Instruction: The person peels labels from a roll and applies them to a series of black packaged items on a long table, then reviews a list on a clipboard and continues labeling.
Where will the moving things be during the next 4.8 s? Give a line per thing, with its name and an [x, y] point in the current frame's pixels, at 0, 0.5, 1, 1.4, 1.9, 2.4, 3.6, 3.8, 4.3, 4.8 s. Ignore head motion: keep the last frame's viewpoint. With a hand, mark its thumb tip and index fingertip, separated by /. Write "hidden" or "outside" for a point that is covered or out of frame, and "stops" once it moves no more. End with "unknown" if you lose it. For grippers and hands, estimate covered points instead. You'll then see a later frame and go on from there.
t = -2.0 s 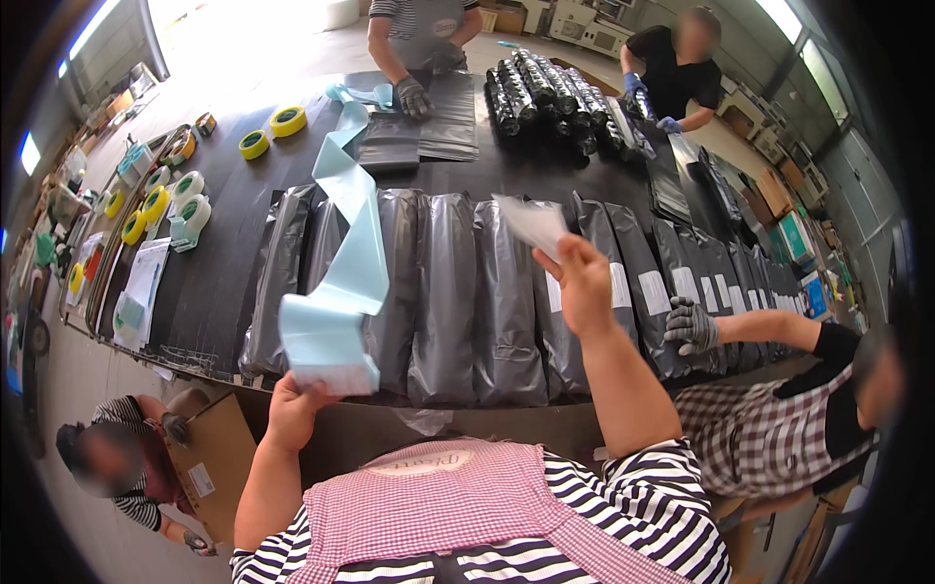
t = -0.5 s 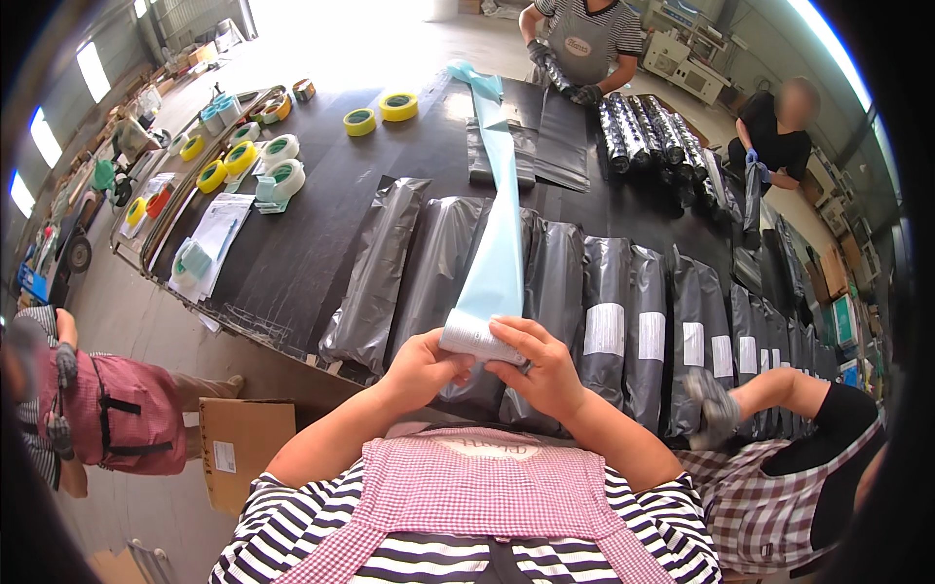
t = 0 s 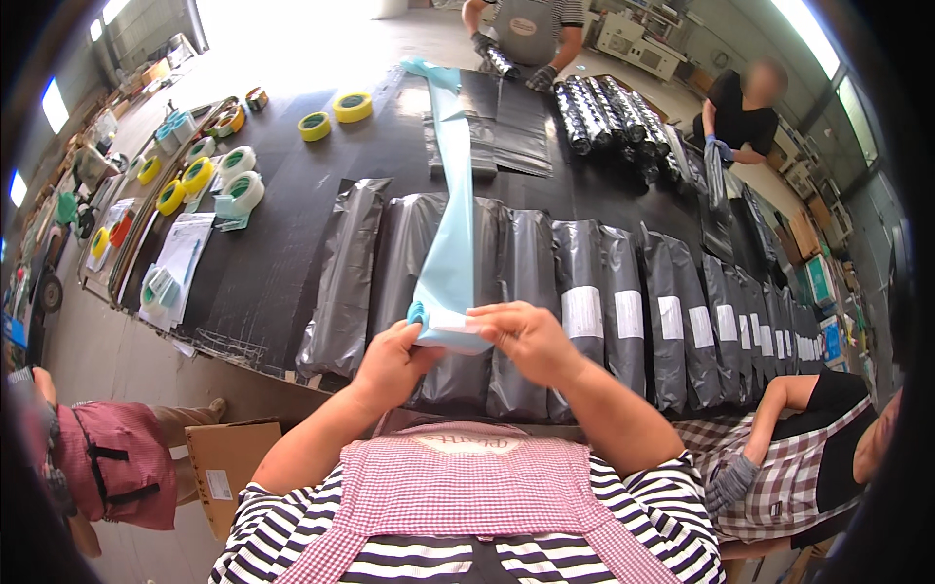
roll of white labels on blue backing: [450, 328] [369, 303] [404, 303] [416, 313] [398, 316] [375, 321] [318, 275] [336, 286] [380, 310] [366, 314]
long light-blue backing paper strip: [457, 197] [467, 181] [462, 173] [448, 165] [429, 171] [417, 174] [453, 174] [442, 169] [420, 171] [421, 179]
white shipping label: [450, 320] [531, 295] stops
white shipping label: hidden hidden hidden hidden hidden [351, 310] [474, 277] [467, 284] stops
left hand: [439, 351]/[437, 340] [353, 319]/[359, 312] [388, 312]/[395, 304] [404, 313]/[418, 306] [390, 332]/[397, 331] [372, 340]/[376, 339] [295, 297]/[301, 298] [316, 301]/[324, 298] [367, 328]/[376, 321] [365, 338]/[372, 334]
right hand: [483, 335]/[472, 319] [539, 323]/[530, 306] [506, 334]/[511, 299] [442, 337]/[424, 308] [414, 341]/[408, 295] [393, 326]/[390, 313] [458, 305]/[461, 275] [453, 349]/[447, 325] [389, 335]/[381, 291] [383, 315]/[381, 304]

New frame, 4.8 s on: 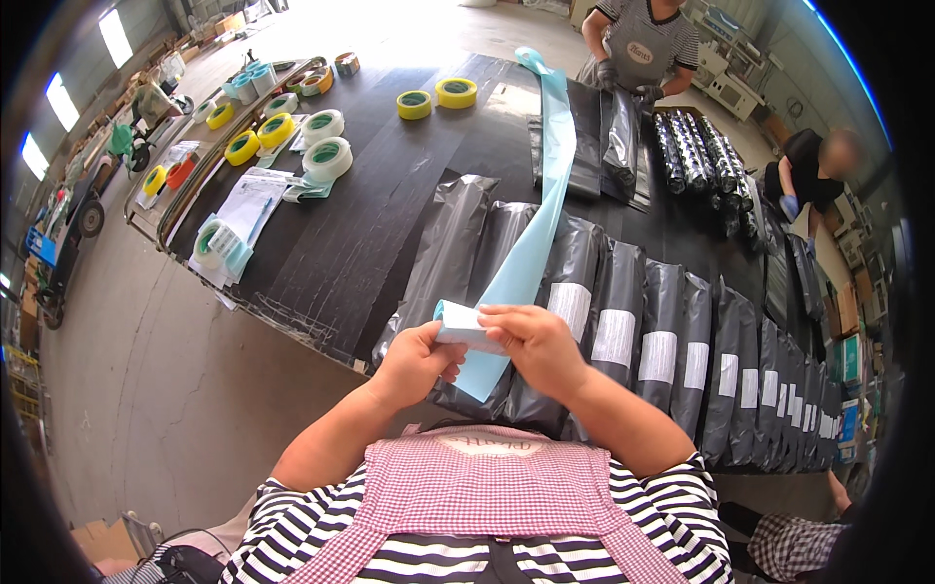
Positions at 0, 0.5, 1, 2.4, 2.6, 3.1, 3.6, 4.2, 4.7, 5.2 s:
roll of white labels on blue backing: [467, 324] [265, 147] [362, 232] [441, 306] [420, 275] [320, 206] [366, 246] [357, 284] [362, 250] [371, 219]
long light-blue backing paper strip: [552, 197] [481, 194] [449, 124] [487, 181] [502, 143] [370, 114] [369, 146] [427, 150] [464, 164] [507, 188]
white shipping label: [465, 317] [561, 229] [500, 288] [500, 299] stops
white shipping label: hidden hidden hidden [431, 294] [467, 217] [436, 258] [428, 263] hidden hidden [440, 264]
left hand: [460, 348]/[466, 344] [267, 164]/[270, 156] [351, 251]/[351, 241] [429, 322]/[434, 322] [399, 282]/[403, 282] [311, 218]/[319, 213] [348, 253]/[357, 251] [366, 303]/[355, 305] [356, 252]/[347, 257] [373, 224]/[369, 201]
right hand: [491, 331]/[488, 318] [573, 255]/[570, 239] [500, 329]/[502, 312] [456, 303]/[454, 286] [494, 202]/[484, 217] [440, 287]/[436, 266] [432, 277]/[434, 253] [379, 288]/[377, 275] [395, 262]/[407, 263] [498, 310]/[496, 324]

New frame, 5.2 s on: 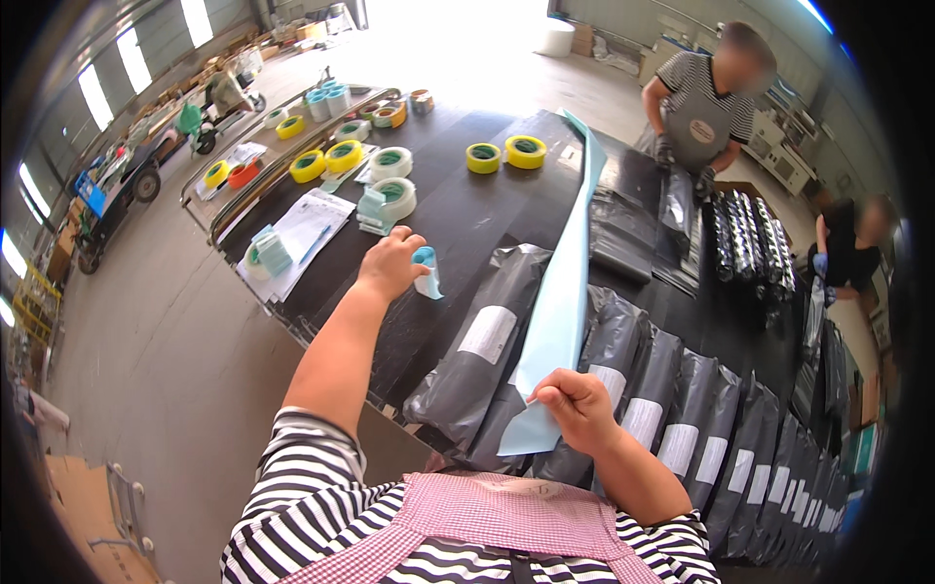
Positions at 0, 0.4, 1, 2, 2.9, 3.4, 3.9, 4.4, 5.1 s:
long light-blue backing paper strip: [565, 277] [600, 310] [517, 381] [318, 404] [261, 313] hidden hidden hidden hidden
strip of barcode stickers: [270, 251] [270, 251] [270, 251] [270, 251] [270, 251] [270, 251] [286, 257] [284, 251] [302, 258]
clear tape roll: [259, 255] [259, 255] [259, 255] [259, 255] [259, 255] [259, 255] [258, 246] [246, 237] [267, 229]
left hand: [427, 277]/[427, 254] [552, 352]/[578, 335] [270, 564]/[288, 537] [296, 485]/[314, 460] [268, 308]/[274, 307] [319, 300]/[320, 301] [260, 263]/[255, 263] [253, 251]/[252, 245] [274, 239]/[274, 231]
right hand: [536, 395]/[531, 406] [567, 417]/[545, 460] [523, 249]/[578, 250] [309, 490]/[307, 478] [430, 405]/[428, 392] [365, 334]/[363, 319] [301, 280]/[310, 240] [317, 285]/[314, 276] [313, 302]/[328, 303]

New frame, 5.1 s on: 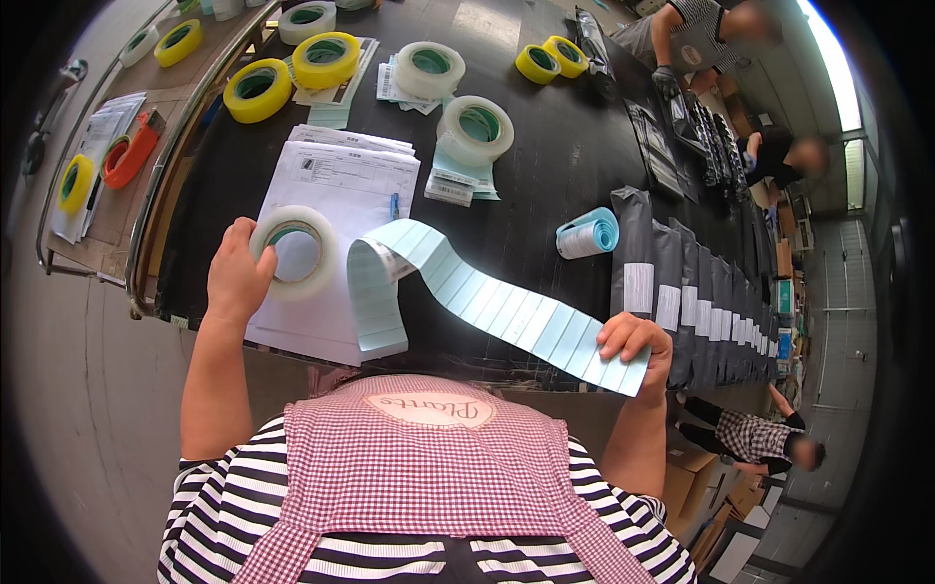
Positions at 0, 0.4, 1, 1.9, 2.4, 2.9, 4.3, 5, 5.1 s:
strip of barcode stickers: [482, 299] [501, 327] [539, 286] [471, 275] [441, 292] [433, 319] [471, 327] [339, 288] [344, 258]
left hand: [266, 248]/[254, 233] [315, 252]/[305, 208] [392, 299]/[407, 279] [273, 221]/[291, 198] [235, 242]/[256, 225] [199, 256]/[204, 260] [356, 394]/[407, 327] [126, 300]/[133, 258] [124, 257]/[130, 221]
right hand: [611, 369]/[625, 361] [629, 388]/[639, 377] [683, 306]/[682, 303] [668, 324]/[668, 323] [661, 333]/[661, 334] [667, 346]/[672, 338] [582, 270]/[573, 262] [609, 291]/[603, 279] [608, 299]/[603, 288]

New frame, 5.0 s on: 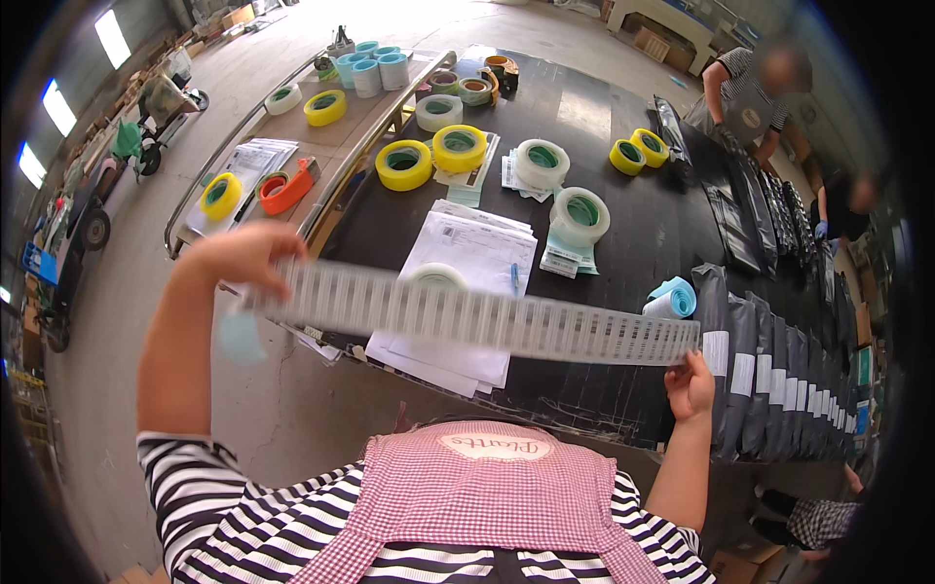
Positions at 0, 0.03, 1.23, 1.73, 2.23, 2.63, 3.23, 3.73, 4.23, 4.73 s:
strip of barcode stickers: [475, 317] [481, 296] [481, 213] [429, 194] [461, 181] [459, 186] [454, 196] [446, 193] [448, 187] [454, 179]
blue pen: [514, 277] [514, 277] [514, 277] [512, 284] [553, 286] [497, 272] [501, 276] [529, 271] [548, 268] [548, 286]
left hand: [285, 291]/[297, 264] [291, 260]/[300, 236] [369, 234]/[352, 193] [432, 288]/[425, 252] [448, 301]/[448, 263] [448, 302]/[447, 264] [453, 302]/[452, 264] [449, 305]/[447, 266] stops
right hand: [687, 352]/[682, 342] [686, 359]/[682, 350] [526, 332]/[528, 327] [511, 315]/[523, 320] [539, 309]/[538, 300] [505, 290]/[495, 272] [507, 290]/[499, 272] [520, 270]/[521, 257] [528, 270]/[533, 271] [532, 280]/[539, 272]

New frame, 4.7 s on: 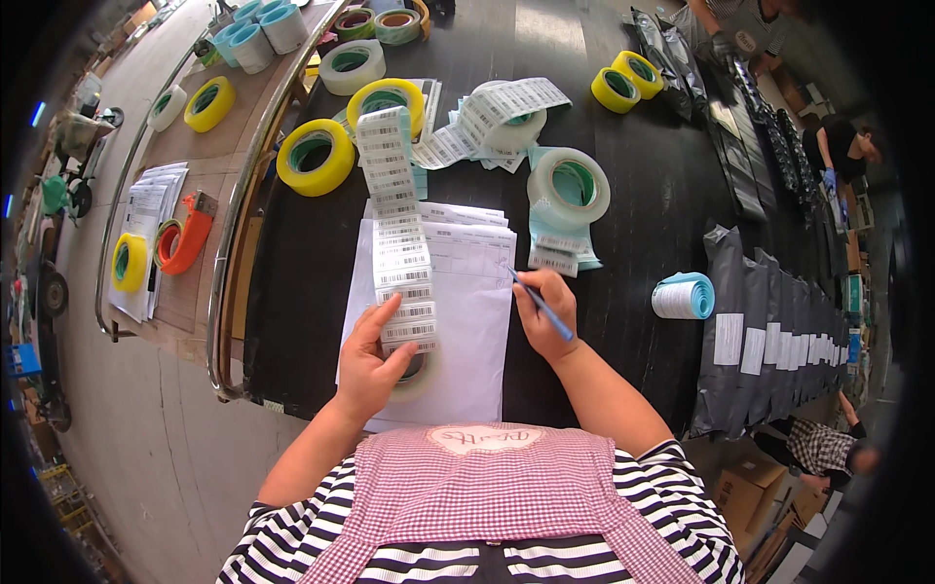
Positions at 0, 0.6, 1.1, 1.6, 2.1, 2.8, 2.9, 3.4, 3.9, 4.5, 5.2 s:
strip of barcode stickers: [389, 168] [419, 217] [479, 286] [633, 390] [704, 412] [588, 332] [618, 326] [635, 311] [631, 305] [626, 297] [682, 277]
blue pen: [542, 307] hidden hidden hidden [514, 340] stops
small barcode sticker: hidden hidden hidden [705, 473] [755, 461] [777, 384] [772, 339] [736, 296] [735, 298] [727, 294] [743, 300]
left hand: [411, 349]/[402, 297] [461, 380]/[438, 309] [558, 427]/[564, 408] [686, 460]/[671, 462] [736, 452]/[722, 449] [693, 373]/[685, 370] [715, 393]/[709, 384] [714, 386]/[709, 381] unknown
right hand: [517, 287]/[526, 279] [483, 360]/[486, 350] [569, 439]/[578, 422] [683, 454]/[688, 451] [730, 453]/[741, 441] [762, 370]/[772, 358] [755, 332]/[764, 317] [723, 296]/[727, 276] [723, 298]/[725, 278] [712, 278]/[738, 232] [724, 380]/[728, 362]

